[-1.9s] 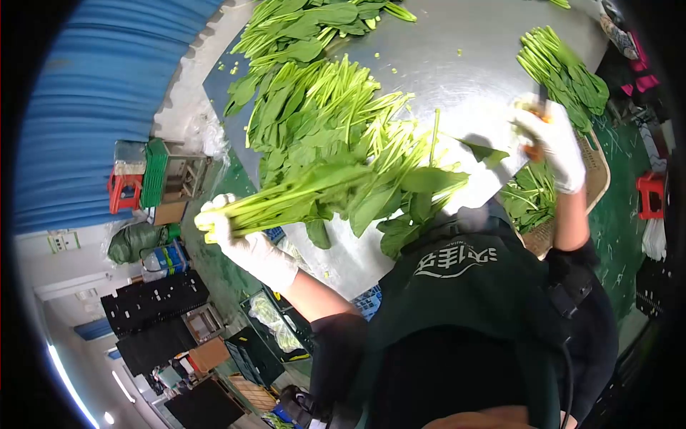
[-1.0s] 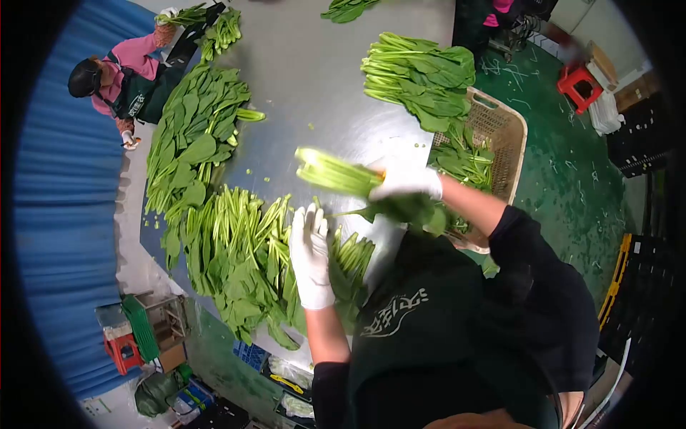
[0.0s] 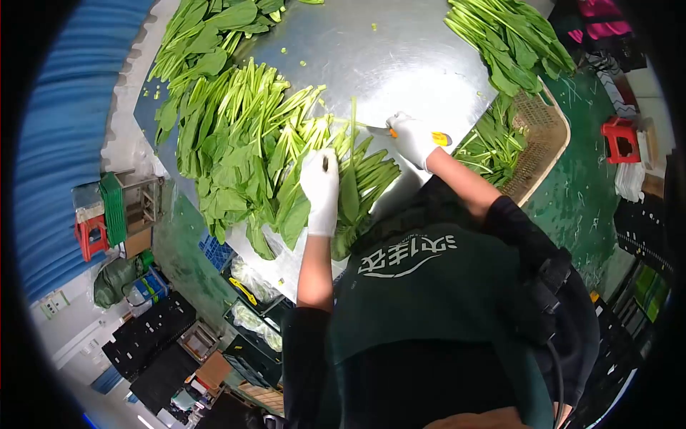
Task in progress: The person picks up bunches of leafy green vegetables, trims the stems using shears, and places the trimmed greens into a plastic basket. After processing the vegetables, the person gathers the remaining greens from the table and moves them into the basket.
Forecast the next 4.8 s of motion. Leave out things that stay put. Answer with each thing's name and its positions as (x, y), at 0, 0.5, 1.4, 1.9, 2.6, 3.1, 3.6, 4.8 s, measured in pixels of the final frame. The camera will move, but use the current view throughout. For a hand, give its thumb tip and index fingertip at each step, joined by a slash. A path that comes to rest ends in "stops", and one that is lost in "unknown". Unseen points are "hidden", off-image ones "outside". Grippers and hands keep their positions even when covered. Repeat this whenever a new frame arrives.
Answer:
orange-handled shears: (403, 132) (405, 145) (384, 133) (394, 160) (381, 164) (394, 148) (399, 148) (388, 142)
bunch of leafy greens: hidden hidden hidden (271, 217) (330, 191) (249, 246) (332, 205) (328, 209)
left hand: (333, 153)/(332, 156) (335, 158)/(334, 151) (295, 152)/(287, 147) (303, 174)/(295, 172) (354, 169)/(343, 158) (191, 241)/(195, 227) (367, 183)/(358, 176) (334, 183)/(332, 172)
right hand: (397, 133)/(393, 128) (390, 152)/(390, 137) (373, 142)/(374, 135) (390, 170)/(386, 155) (370, 164)/(361, 145) (392, 157)/(391, 150) (396, 154)/(399, 149) (391, 149)/(384, 139)

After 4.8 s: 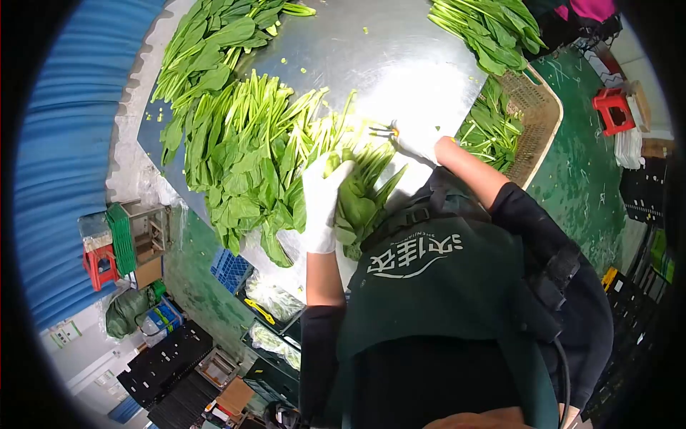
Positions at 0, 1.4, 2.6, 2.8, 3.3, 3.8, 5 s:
orange-handled shears: (393, 132) (401, 138) (380, 140) (379, 139) (376, 144) (388, 114) (329, 176)
bunch of leafy greens: (345, 193) (353, 186) (307, 225) (337, 185) (341, 183) (278, 238) (305, 214)
left hand: (349, 166)/(345, 157) (383, 162)/(375, 154) (287, 198)/(274, 193) (351, 159)/(340, 149) (350, 156)/(339, 148) (232, 242)/(221, 233) (278, 184)/(272, 181)
right hand: (397, 138)/(388, 131) (390, 150)/(387, 146) (367, 152)/(365, 147) (365, 150)/(366, 147) (369, 139)/(356, 128) (382, 120)/(376, 112) (320, 186)/(314, 180)

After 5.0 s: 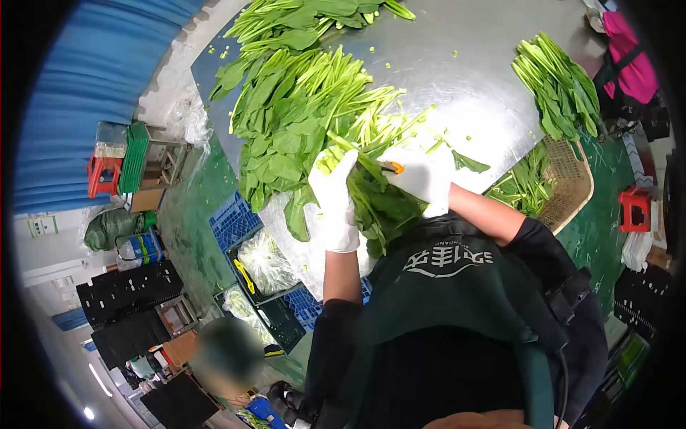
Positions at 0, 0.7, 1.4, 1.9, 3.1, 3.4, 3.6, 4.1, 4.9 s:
orange-handled shears: (396, 167) (403, 184) (439, 133) (447, 136) (445, 140) (423, 150) (429, 139) (445, 141) (433, 156)
bunch of leafy greens: (364, 193) (373, 192) (329, 213) (342, 215) (321, 204) (281, 239) (299, 238) (365, 192) (388, 192)
left hand: (350, 155)/(344, 150) (368, 154)/(357, 148) (307, 189)/(292, 171) (330, 193)/(318, 178) (300, 180)/(272, 165) (240, 227)/(211, 216) (276, 218)/(253, 204) (404, 183)/(399, 168) (398, 165)/(384, 151)
right hand: (384, 173)/(380, 166) (393, 185)/(389, 175) (436, 139)/(439, 139) (440, 137)/(439, 136) (444, 148)/(442, 144) (417, 147)/(411, 140) (418, 151)/(417, 148) (424, 137)/(428, 142) (424, 162)/(424, 160)

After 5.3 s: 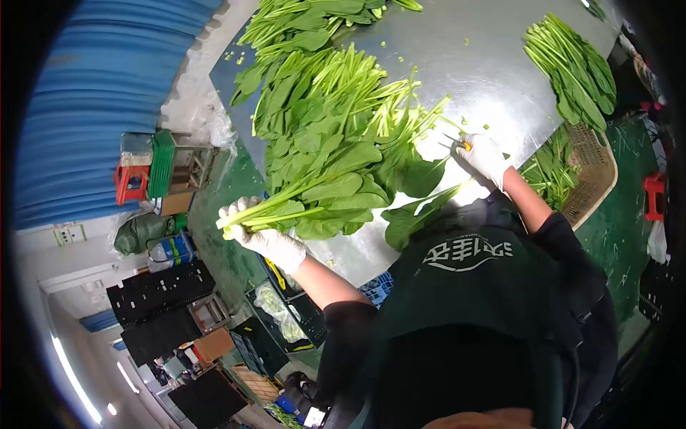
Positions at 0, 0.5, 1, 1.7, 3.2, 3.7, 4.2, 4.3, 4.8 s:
orange-handled shears: (465, 145) (458, 131) (472, 131) (585, 148) (452, 144) (550, 91) (590, 69) (579, 52) (478, 180)
bunch of leafy greens: (311, 201) (352, 187) (345, 158) (385, 188) (454, 160) (543, 74) (578, 70) (577, 70) (580, 76)
large long-stemmed leaf: hidden hidden hidden (490, 126) hidden (415, 172) stops
left hand: (237, 226)/(222, 212) (255, 197)/(248, 186) (265, 168)/(253, 163) (355, 133)/(339, 121) (417, 111)/(407, 89) (484, 143)/(485, 151) (408, 186)/(409, 185) (398, 199)/(399, 195) (424, 209)/(423, 200)
right hand: (459, 147)/(462, 147) (443, 136)/(433, 115) (457, 141)/(458, 144) (602, 114)/(596, 122) (435, 170)/(427, 138) (546, 43)/(524, 32) (566, 57)/(573, 40) (564, 52)/(573, 35) (477, 180)/(468, 171)

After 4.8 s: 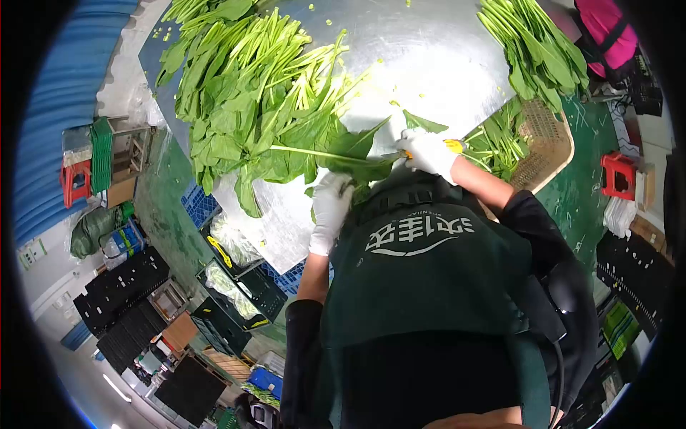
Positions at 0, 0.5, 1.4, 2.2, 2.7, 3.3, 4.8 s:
orange-handled shears: (412, 153) (411, 152) (357, 137) (520, 161) (356, 111) (433, 129) (406, 87)
small bunch of leafy greens: (348, 198) (308, 175) (279, 215) (306, 122) (276, 156) (284, 130) (303, 159)
large long-stemmed leaf: (343, 161) (332, 159) (317, 157) (486, 167) hidden hidden hidden
left hand: (350, 187)/(348, 176) (371, 166)/(365, 156) (272, 180)/(272, 185) (317, 89)/(304, 88) (264, 125)/(253, 135) (321, 86)/(310, 91) (354, 137)/(337, 128)
right hand: (410, 154)/(399, 144) (386, 156)/(391, 159) (329, 151)/(321, 130) (512, 163)/(517, 143) (347, 122)/(338, 98) (429, 126)/(415, 120) (389, 96)/(397, 94)

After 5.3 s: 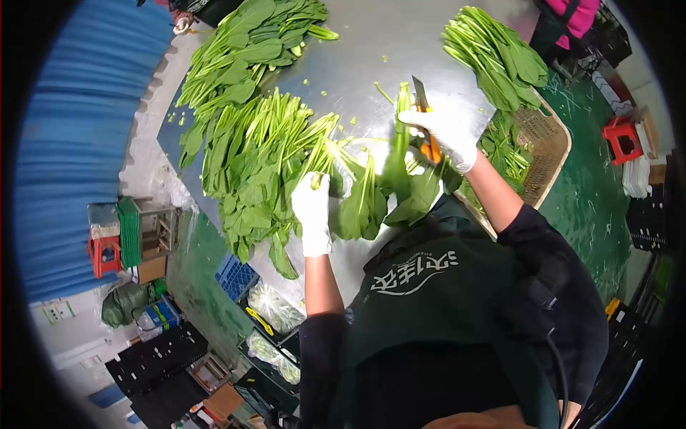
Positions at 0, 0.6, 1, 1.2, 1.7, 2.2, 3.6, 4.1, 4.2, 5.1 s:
orange-handled shears: (428, 120) (400, 168) (535, 181) (512, 170) (379, 169) (385, 167) (373, 149) (550, 173) (526, 163) (411, 133)
small bunch of leafy greens: (319, 191) (322, 251) (310, 214) (308, 178) (338, 215) (322, 220) (295, 251) (295, 217) (300, 214) (309, 152)
handful of loose leaves and stalks: (394, 182) (395, 193) (497, 176) (490, 174) hidden hidden hidden hidden hidden hidden
handful of leaf trimmings: hidden hidden hidden hidden hidden hidden (363, 180) (500, 176) (501, 177) hidden
left hand: (329, 177)/(321, 178) (329, 225)/(332, 220) (319, 194)/(312, 193) (317, 152)/(311, 149) (342, 186)/(331, 185) (331, 211)/(326, 206) (257, 248)/(260, 243) (235, 235)/(242, 223) (240, 226)/(247, 217) (320, 134)/(312, 131)
right hand: (401, 118)/(405, 116) (376, 186)/(373, 179) (519, 177)/(515, 158) (512, 172)/(509, 152) (373, 172)/(364, 160) (382, 173)/(378, 167) (360, 165)/(352, 159) (531, 172)/(525, 164) (527, 167)/(518, 154) (406, 137)/(398, 128)

